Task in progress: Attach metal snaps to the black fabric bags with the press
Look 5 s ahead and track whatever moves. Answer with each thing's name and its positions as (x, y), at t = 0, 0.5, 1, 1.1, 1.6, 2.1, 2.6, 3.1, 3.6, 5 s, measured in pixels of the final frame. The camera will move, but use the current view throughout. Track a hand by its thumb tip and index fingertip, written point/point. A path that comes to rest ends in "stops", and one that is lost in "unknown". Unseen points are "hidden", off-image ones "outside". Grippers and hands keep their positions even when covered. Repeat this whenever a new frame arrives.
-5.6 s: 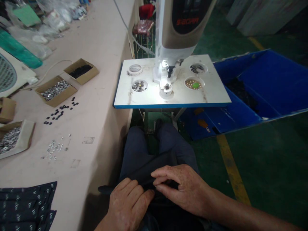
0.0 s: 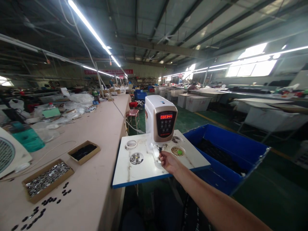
black patterned fabric bag: hidden hidden (172, 218) (174, 215) (175, 220) (169, 204) (165, 196) (161, 183) stops
right hand: (160, 150)/(160, 153) (162, 154)/(160, 157) outside/(163, 204) (179, 227)/(165, 200) (174, 200)/(173, 196) (171, 183)/(166, 179) (167, 172)/(164, 168) (162, 159)/(161, 156) (161, 157)/(160, 155) unknown

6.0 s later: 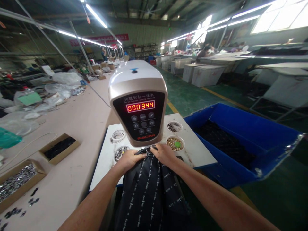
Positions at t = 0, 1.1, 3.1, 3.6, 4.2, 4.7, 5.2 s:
black patterned fabric bag: (149, 191) (151, 194) (252, 157) hidden hidden hidden hidden
right hand: (150, 147)/(151, 148) (152, 147)/(153, 147) (247, 181)/(238, 175) unknown

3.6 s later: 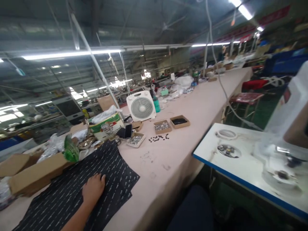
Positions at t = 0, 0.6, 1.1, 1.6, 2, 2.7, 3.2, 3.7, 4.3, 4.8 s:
black patterned fabric bag: (89, 189) (96, 192) (169, 222) (194, 221) outside outside outside outside outside outside
left hand: (103, 176)/(101, 176) (120, 197)/(120, 193) (161, 198)/(156, 168) (176, 176)/(179, 177) (190, 187)/(196, 188) (193, 209)/(195, 214) (207, 219)/(209, 225) (213, 219)/(219, 222) (209, 219)/(211, 223) (211, 227)/(214, 227)

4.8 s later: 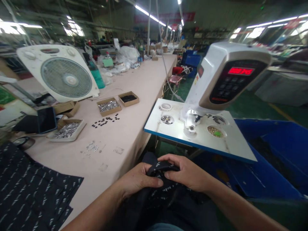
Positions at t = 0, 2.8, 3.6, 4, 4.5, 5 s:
black patterned fabric bag: (159, 192) hidden (178, 206) (178, 207) (175, 204) (174, 203)
small metal snap: hidden (137, 141) hidden hidden (174, 206) (173, 208)
right hand: (166, 175)/(157, 163) (137, 142)/(139, 140) (181, 209)/(175, 196) (182, 210)/(174, 194) (178, 207)/(169, 191) (178, 208)/(167, 195)

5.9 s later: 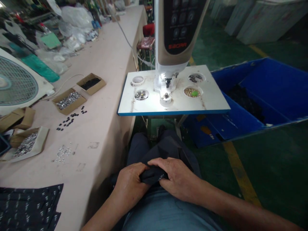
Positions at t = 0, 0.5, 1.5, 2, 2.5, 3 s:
left hand: (149, 177)/(149, 179) (155, 188)/(148, 186) (154, 183)/(152, 182) (155, 189)/(152, 187) stops
right hand: (163, 179)/(148, 166) (160, 181)/(148, 169) (159, 178)/(149, 165) (161, 180)/(147, 170) (161, 185)/(147, 170) (162, 184)/(146, 169)

